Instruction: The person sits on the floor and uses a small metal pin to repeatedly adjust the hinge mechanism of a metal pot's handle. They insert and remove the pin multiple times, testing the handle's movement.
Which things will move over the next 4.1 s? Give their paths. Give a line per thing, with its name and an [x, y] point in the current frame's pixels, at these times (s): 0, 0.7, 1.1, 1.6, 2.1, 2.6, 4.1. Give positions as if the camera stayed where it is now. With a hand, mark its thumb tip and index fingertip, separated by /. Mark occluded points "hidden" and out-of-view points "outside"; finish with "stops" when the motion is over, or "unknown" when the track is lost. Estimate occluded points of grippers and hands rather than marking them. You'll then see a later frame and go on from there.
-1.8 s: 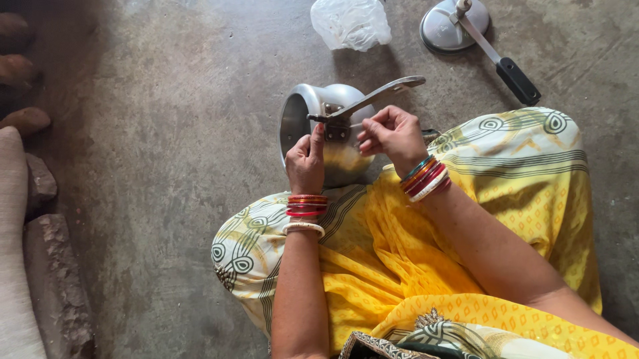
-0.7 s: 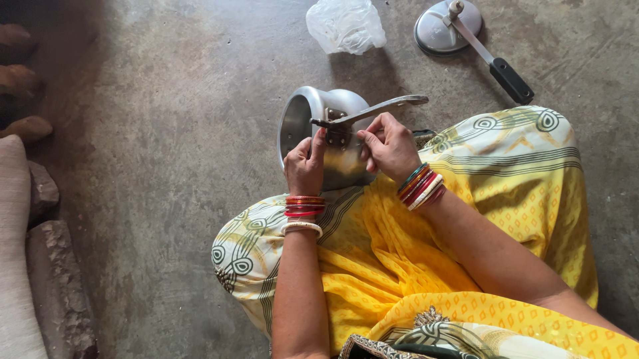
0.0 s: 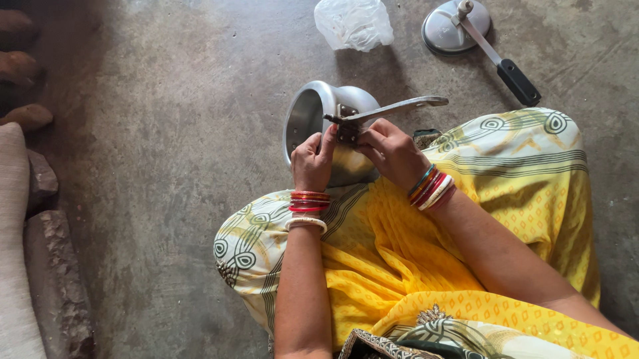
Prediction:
right hand: [359, 151]/[359, 140] [363, 146]/[366, 136] [382, 136]/[377, 129] [374, 124]/[374, 127] [368, 123]/[370, 126] [364, 129]/[369, 129] [377, 109]/[379, 115]

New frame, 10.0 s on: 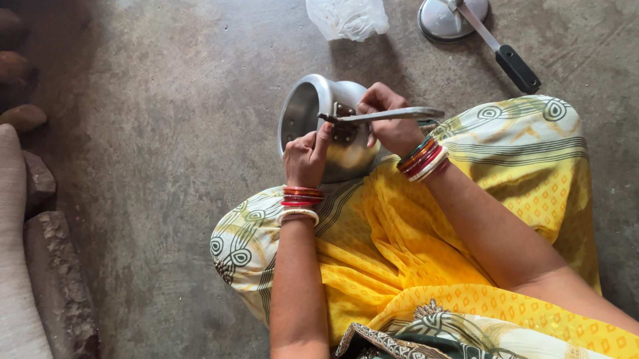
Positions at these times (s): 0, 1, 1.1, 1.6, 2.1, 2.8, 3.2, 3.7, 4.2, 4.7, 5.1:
aluminium pressure cooker pot: [327, 126] [329, 125] [329, 124] [333, 128] [330, 126] [291, 135] [293, 135] [293, 135] [301, 134] [328, 137] [336, 140]
small metal safety pin: hidden hidden hidden hidden hidden hidden hidden hidden hidden [390, 98] [343, 100]
left hand: [326, 125]/[322, 148] [327, 123]/[325, 145] [327, 123]/[325, 144] [334, 128]/[332, 141] [325, 121]/[320, 145] [334, 125]/[318, 142] [333, 125]/[317, 143] [322, 122]/[312, 144] [311, 121]/[304, 147] [293, 119]/[310, 135] [300, 119]/[311, 138]
right hand: [359, 111]/[359, 111] [362, 96]/[365, 100] [361, 100]/[365, 102] [363, 88]/[367, 93] [400, 95]/[402, 98] [448, 80]/[450, 84] [437, 84]/[440, 89] [434, 87]/[436, 93] [433, 89]/[435, 95] [386, 101]/[384, 103] [346, 104]/[347, 104]

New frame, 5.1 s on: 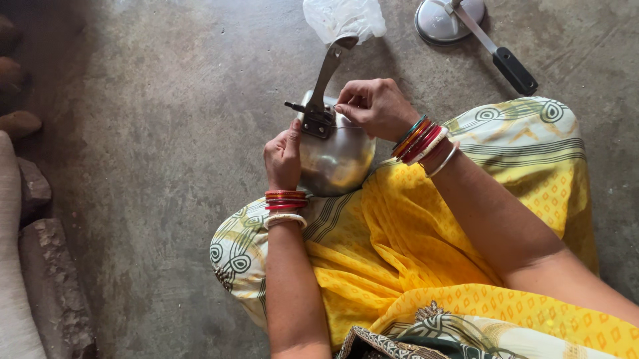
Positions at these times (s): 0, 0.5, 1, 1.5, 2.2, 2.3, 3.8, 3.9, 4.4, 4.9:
small metal safety pin: [335, 104] [336, 101] [337, 102] [348, 98] [347, 98] [347, 99] hidden [351, 108] stops
left hand: [294, 123]/[305, 142] [297, 123]/[304, 144] [301, 123]/[304, 150] [308, 121]/[311, 146] [308, 121]/[310, 146] [309, 122]/[311, 148] [302, 119]/[309, 143] [303, 120]/[308, 142] [314, 122]/[312, 148] [314, 123]/[313, 148]
right hand: [338, 108]/[339, 108] [336, 103]/[340, 107] [340, 106]/[344, 108] [349, 97]/[354, 101] [349, 99]/[353, 103] [348, 100]/[351, 103] [347, 114]/[352, 117] [352, 105]/[356, 108] [357, 99]/[363, 103] [354, 101]/[358, 105]

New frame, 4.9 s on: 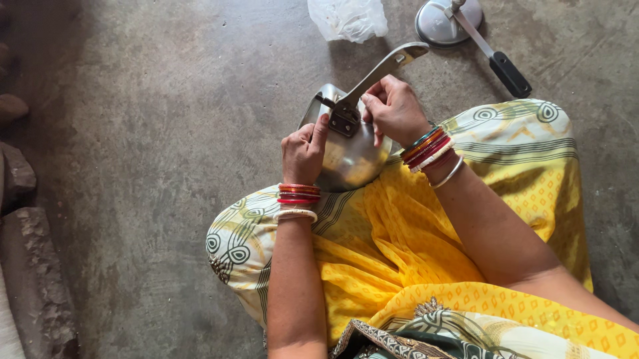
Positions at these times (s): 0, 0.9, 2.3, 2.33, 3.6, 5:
aluminium pressure cooker pot: [345, 138] [345, 137] [281, 137] [281, 137] [284, 138] [339, 140]
small metal safety pin: [360, 99] [362, 94] hidden hidden [409, 111] [401, 100]
left hand: [322, 116]/[319, 142] [319, 115]/[320, 141] [327, 137]/[313, 145] [327, 138]/[313, 145] [317, 131]/[304, 146] [313, 117]/[307, 134]
right hand: [363, 96]/[367, 101] [361, 92]/[364, 93] [424, 103]/[427, 105] [423, 103]/[427, 105] [412, 109]/[411, 112] [404, 108]/[402, 105]

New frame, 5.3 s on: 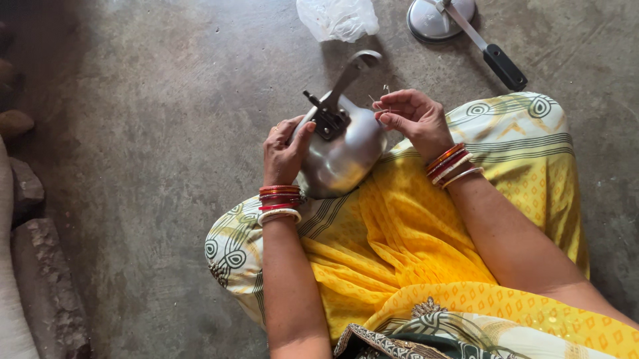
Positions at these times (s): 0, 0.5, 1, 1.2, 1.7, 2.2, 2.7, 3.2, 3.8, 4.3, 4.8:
small metal safety pin: [380, 99] [360, 123] [362, 128] [360, 129] [360, 131] [363, 131] [367, 130] [362, 137] stops
left hand: [311, 125]/[305, 117] [318, 128]/[309, 116] [321, 129]/[313, 118] [324, 129]/[315, 118] [322, 128]/[313, 118] [323, 127]/[314, 119] [321, 126]/[314, 119] [324, 128]/[316, 121] [324, 128]/[316, 125] [324, 127]/[316, 127] [323, 126]/[316, 130]
right hand: [385, 117]/[385, 101] [373, 146]/[364, 129] [378, 151]/[367, 135] [377, 147]/[367, 132] [372, 147]/[366, 132] [372, 145]/[371, 137] [377, 148]/[377, 142] [368, 151]/[372, 143] [365, 150]/[373, 141] [365, 147]/[372, 139] [365, 142]/[373, 136]

